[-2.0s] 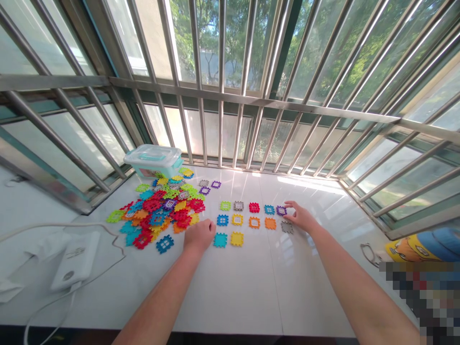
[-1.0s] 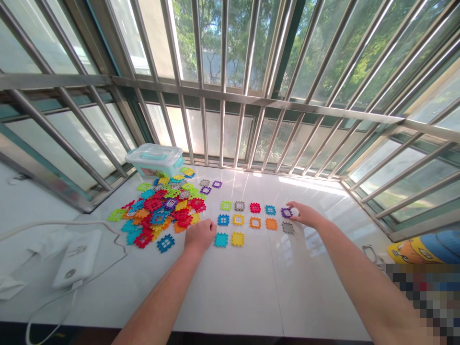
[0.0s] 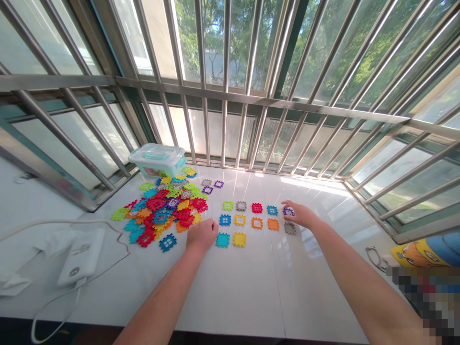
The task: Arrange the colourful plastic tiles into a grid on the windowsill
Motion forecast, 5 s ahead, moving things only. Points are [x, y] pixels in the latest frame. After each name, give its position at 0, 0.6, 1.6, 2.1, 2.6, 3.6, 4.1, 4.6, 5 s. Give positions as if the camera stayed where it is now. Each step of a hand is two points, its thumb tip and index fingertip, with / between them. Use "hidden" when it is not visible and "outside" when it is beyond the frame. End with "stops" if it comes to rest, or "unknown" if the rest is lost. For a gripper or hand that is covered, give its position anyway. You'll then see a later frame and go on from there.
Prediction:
red square tile: [199, 205] [199, 205] [199, 205] [202, 205] [201, 203] [269, 247] [266, 253] [267, 231] [260, 209]
right hand: [286, 217]/[281, 204] [284, 216]/[281, 205] [196, 209]/[196, 197] [202, 208]/[203, 198] [201, 205]/[202, 197] [267, 252]/[276, 244] [266, 260]/[269, 246] [264, 234]/[272, 226] [257, 212]/[264, 203]

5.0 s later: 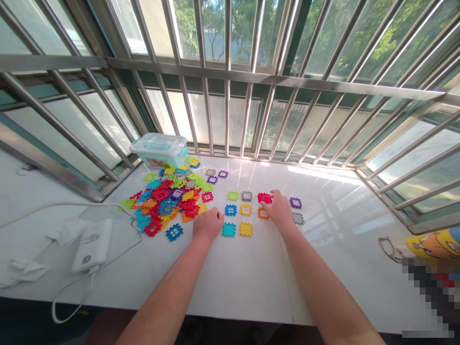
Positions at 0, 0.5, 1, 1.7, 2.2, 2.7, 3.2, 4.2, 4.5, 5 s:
red square tile: [207, 196] [207, 196] [207, 196] [207, 196] [210, 196] [210, 197] [246, 217] [264, 231] [269, 196] [264, 196]
right hand: [263, 201]/[270, 193] [262, 199]/[268, 190] [261, 199]/[267, 190] [230, 201]/[230, 196] [215, 202]/[215, 202] [209, 201]/[212, 190] [242, 223]/[250, 211] [263, 238]/[269, 226] [266, 200]/[274, 193] [262, 197]/[269, 191]

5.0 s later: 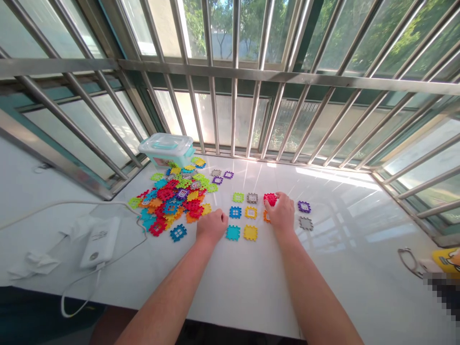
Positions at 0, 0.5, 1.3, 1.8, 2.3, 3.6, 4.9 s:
yellow square tile: [206, 209] [206, 209] [206, 209] [206, 209] [210, 207] [271, 241] [251, 232]
right hand: [268, 200]/[276, 194] [268, 200]/[276, 196] [266, 200]/[271, 195] [209, 205]/[208, 203] [218, 202]/[214, 199] [269, 245]/[265, 227] [253, 239]/[252, 220]

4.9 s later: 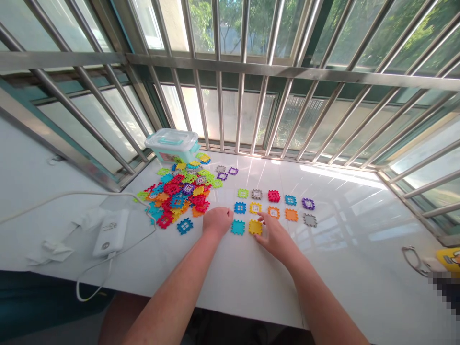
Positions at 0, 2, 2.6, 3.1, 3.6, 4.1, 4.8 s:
red square tile: [198, 200] [223, 204] [276, 233] [278, 234] [280, 233] stops
right hand: [258, 234]/[257, 215] [224, 213]/[229, 201] [279, 240]/[282, 230] [286, 236]/[283, 230] [284, 242]/[278, 228] [279, 236]/[287, 223] [279, 235]/[291, 223]

